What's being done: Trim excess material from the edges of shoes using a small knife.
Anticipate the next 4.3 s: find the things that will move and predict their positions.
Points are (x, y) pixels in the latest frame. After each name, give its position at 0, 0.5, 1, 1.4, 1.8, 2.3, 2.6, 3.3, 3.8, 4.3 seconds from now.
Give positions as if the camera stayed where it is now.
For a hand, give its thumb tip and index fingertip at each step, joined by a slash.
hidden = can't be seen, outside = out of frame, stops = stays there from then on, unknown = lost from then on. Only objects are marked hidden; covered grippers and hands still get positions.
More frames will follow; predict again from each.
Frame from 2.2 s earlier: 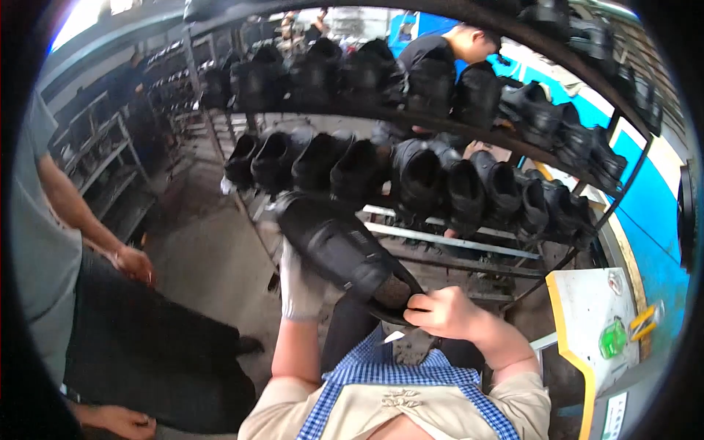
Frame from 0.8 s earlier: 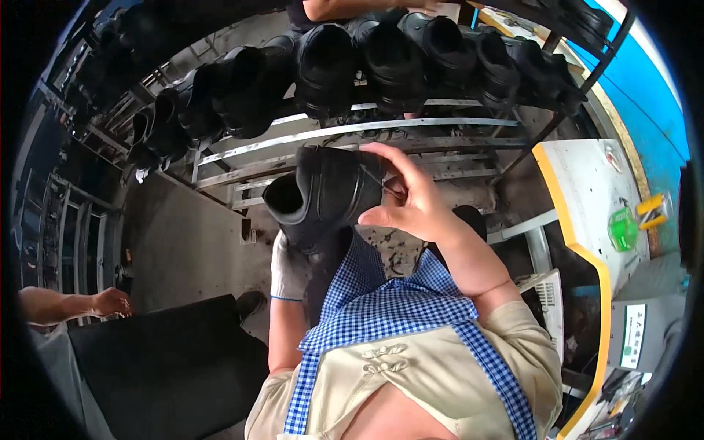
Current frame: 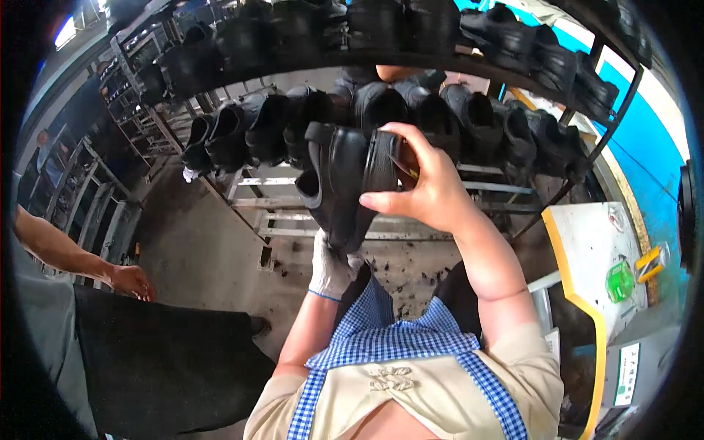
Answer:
black leather shoe: (347, 185) (359, 208) hidden hidden hidden hidden hidden hidden hidden hidden
black leather shoe: hidden outside outside outside outside (320, 235) (340, 264) (374, 304) (376, 299) (370, 251)
small knife with yellow handle: (405, 170) hidden hidden hidden hidden (373, 305) (420, 263) (407, 282) (430, 259) (431, 263)
left hand: (323, 220)/(349, 223) (275, 228)/(290, 209) (296, 275)/(309, 258) (272, 286)/(284, 275) (284, 276)/(297, 265) (278, 210)/(270, 195) (329, 244)/(315, 208) (399, 287)/(396, 247) (385, 286)/(386, 245) (311, 238)/(331, 228)
right hand: (369, 201)/(378, 135) (403, 243)/(399, 165) outside unknown

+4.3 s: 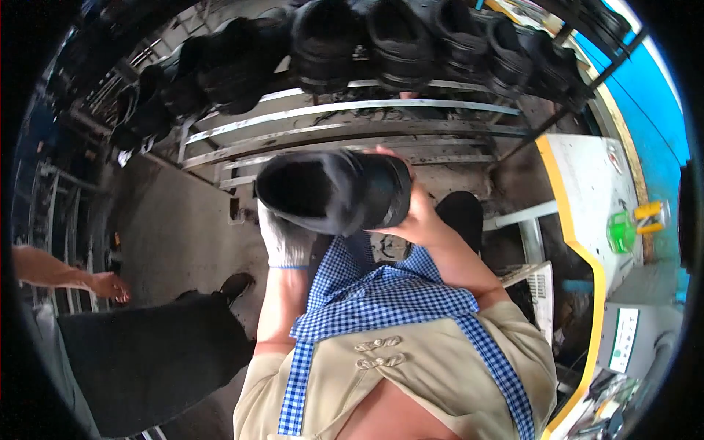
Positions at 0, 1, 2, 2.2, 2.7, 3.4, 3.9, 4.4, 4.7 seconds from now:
black leather shoe: (333, 191) (337, 201) (326, 203) (344, 200) (357, 175) (317, 174) hidden hidden hidden
small knife with yellow handle: (407, 207) (410, 216) (394, 196) (418, 173) (461, 130) hidden hidden hidden hidden
left hand: (263, 187)/(285, 170) (334, 213)/(348, 191) (297, 206)/(321, 190) (288, 209)/(307, 183) (269, 205)/(269, 179) (190, 213)/(193, 163) (258, 225)/(253, 200) (246, 253)/(244, 238) (248, 247)/(251, 234)
right hand: (363, 226)/(385, 150) (376, 210)/(366, 184) (363, 212)/(358, 168) (353, 236)/(346, 151) (418, 190)/(425, 129) (407, 235)/(415, 133) unknown

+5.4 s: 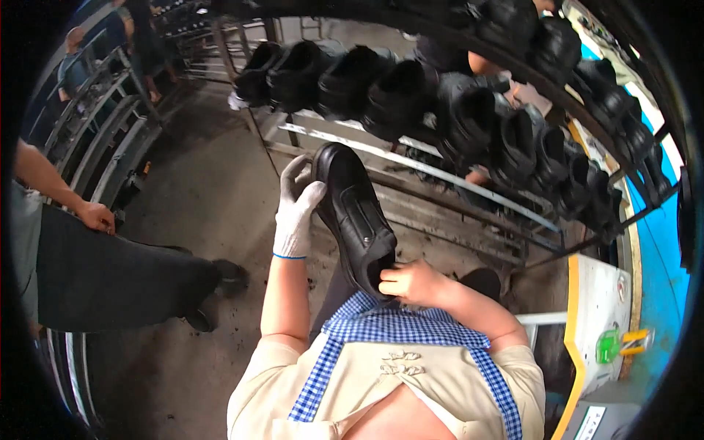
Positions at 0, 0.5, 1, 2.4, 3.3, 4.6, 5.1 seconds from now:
black leather shoe: (355, 218) (367, 241) (393, 284) (378, 232) (408, 143) hidden hidden
small knife with yellow handle: hidden (447, 269) hidden (443, 239) (556, 237) hidden hidden
left hand: (319, 185)/(304, 161) (363, 222)/(350, 178) (403, 275)/(393, 223) (340, 250)/(360, 251) (373, 274)/(308, 186) unknown
right hand: (392, 293)/(391, 289) (426, 276)/(425, 262) (448, 266)/(433, 252) (417, 257)/(437, 207) (444, 237)/(525, 173) (433, 228)/(444, 210) (430, 240)/(436, 229)

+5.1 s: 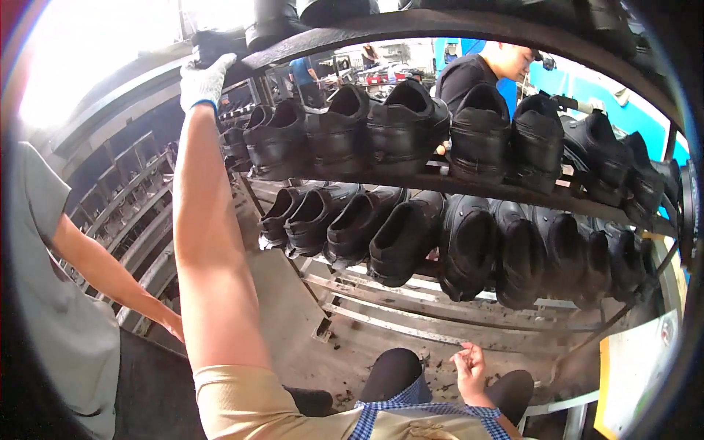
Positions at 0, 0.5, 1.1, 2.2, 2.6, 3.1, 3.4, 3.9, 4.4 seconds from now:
black leather shoe: (218, 48) (219, 261) (427, 366) (416, 421) (424, 417) (417, 362) (435, 363) (429, 368) (413, 391)
small knife with yellow handle: hidden hidden hidden (444, 422) (481, 388) (477, 400) (483, 384) (478, 391) (483, 423)
left hand: (227, 59)/(184, 65) (208, 335)/(185, 322) (382, 367)/(378, 334) (449, 417)/(457, 379) (444, 420)/(456, 380) (352, 324)/(376, 315) (388, 364)/(408, 361) (394, 370)/(410, 368) (344, 365)/(341, 331)
right hand: (455, 357)/(461, 346) (417, 344)/(406, 320) (437, 367)/(448, 340) (475, 401)/(476, 396) (473, 399)/(479, 393) (450, 412)/(477, 359) (445, 396)/(488, 335) (439, 406)/(476, 345) (466, 419)/(476, 385)

